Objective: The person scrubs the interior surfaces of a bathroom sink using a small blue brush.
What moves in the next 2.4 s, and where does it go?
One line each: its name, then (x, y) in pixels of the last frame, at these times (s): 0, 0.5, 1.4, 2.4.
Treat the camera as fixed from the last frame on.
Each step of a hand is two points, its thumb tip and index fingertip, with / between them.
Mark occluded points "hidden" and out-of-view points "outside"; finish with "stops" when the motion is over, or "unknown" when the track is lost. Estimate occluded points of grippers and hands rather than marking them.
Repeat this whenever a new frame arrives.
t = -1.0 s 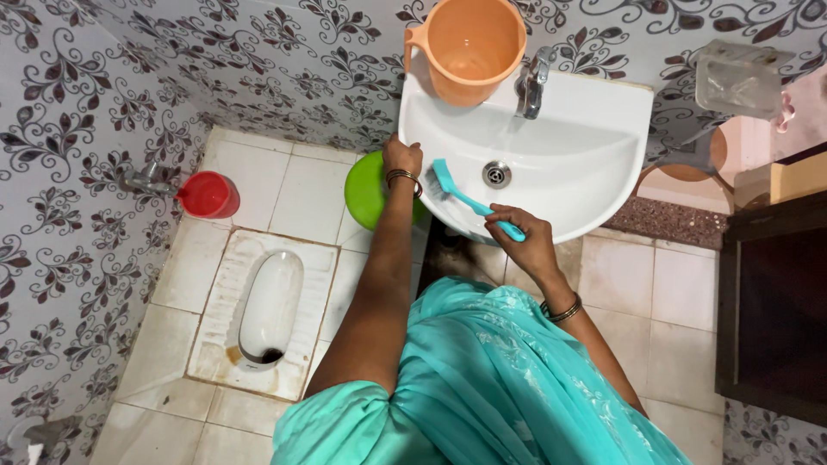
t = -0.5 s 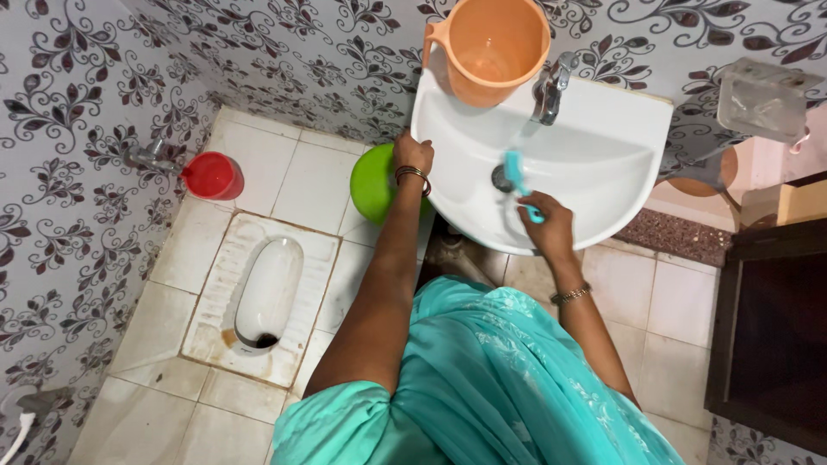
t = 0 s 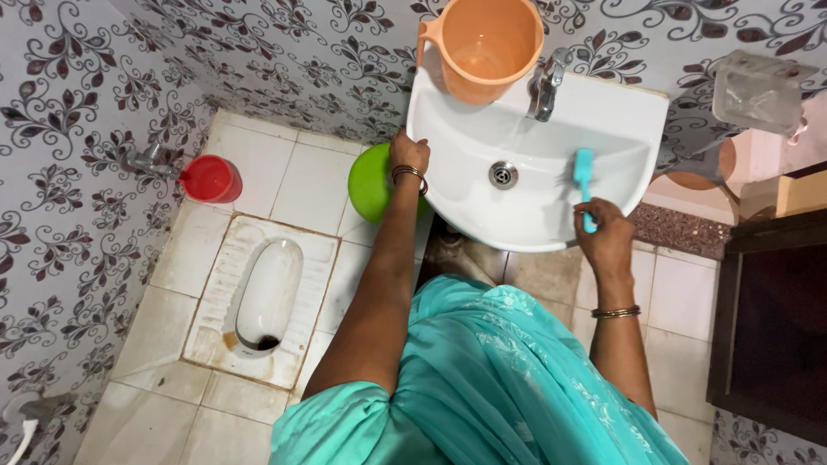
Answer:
small blue scrub brush: (585, 191) (562, 227) (549, 197) (515, 215)
right hand: (576, 215)/(579, 206) (578, 237)/(577, 228) (537, 218)/(543, 208) (533, 229)/(533, 219)

